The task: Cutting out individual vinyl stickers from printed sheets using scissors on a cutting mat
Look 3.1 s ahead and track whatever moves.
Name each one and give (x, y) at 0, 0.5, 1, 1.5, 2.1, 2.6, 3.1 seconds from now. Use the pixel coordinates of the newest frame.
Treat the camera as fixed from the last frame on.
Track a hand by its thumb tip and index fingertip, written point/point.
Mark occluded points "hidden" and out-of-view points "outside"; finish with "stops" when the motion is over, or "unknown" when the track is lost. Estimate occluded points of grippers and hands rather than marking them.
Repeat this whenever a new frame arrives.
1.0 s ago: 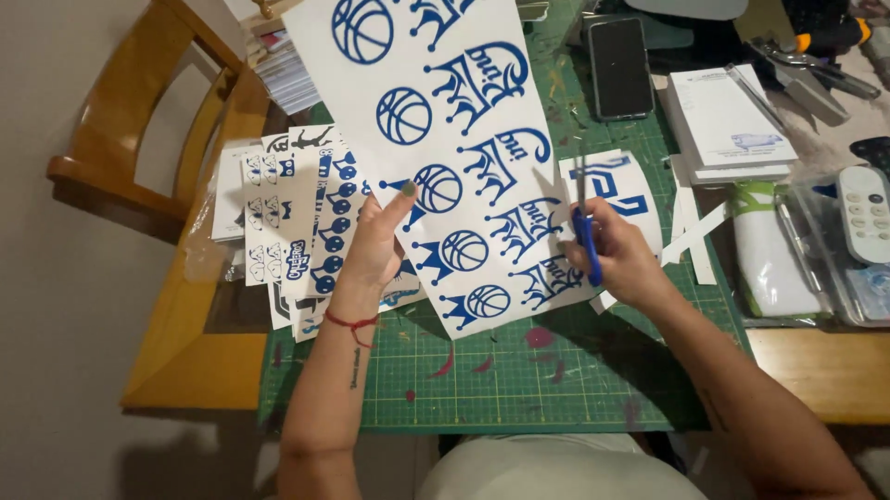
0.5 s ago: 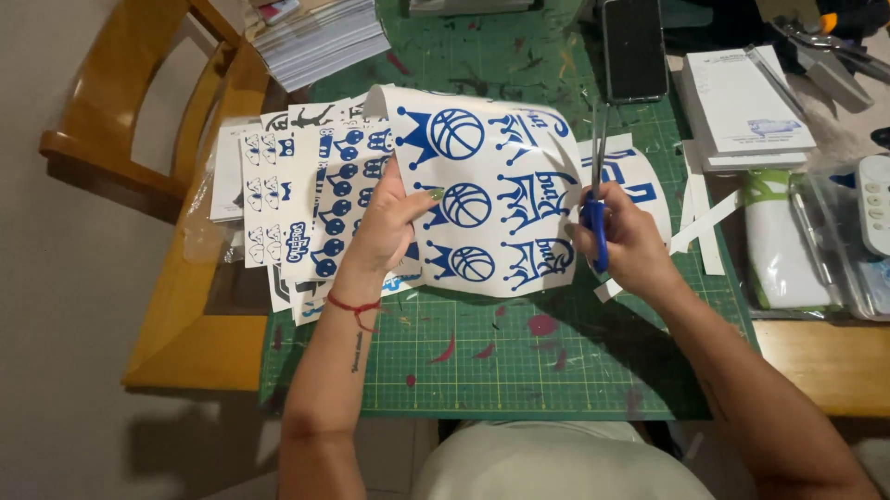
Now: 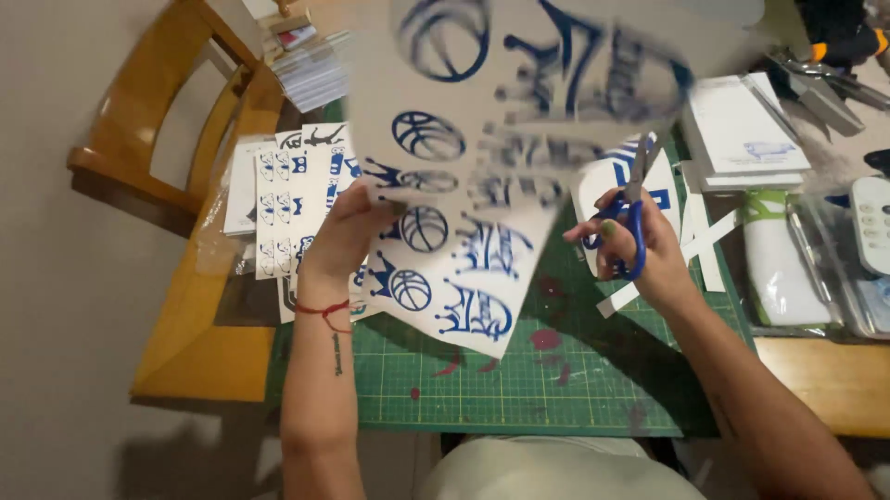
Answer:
sticker sheet with blue basketballs and crowns: (480, 153) (423, 111) (410, 119) (381, 166) (386, 181) (365, 167) (293, 175)
blue-handled scissors: (629, 206) (640, 203) (736, 199) (710, 204) (676, 217) (683, 228) (685, 227)
left hand: (407, 222)/(422, 176) (386, 176)/(378, 141) (361, 171)/(362, 135) (288, 168)/(297, 156) (293, 176)/(311, 164) (293, 158)/(291, 171) (232, 143)/(203, 123)
right hand: (606, 225)/(603, 206) (623, 224)/(604, 212) (764, 251)/(719, 244) (731, 255)/(686, 215) (674, 266)/(640, 242) (689, 265)/(649, 237) (687, 265)/(648, 238)

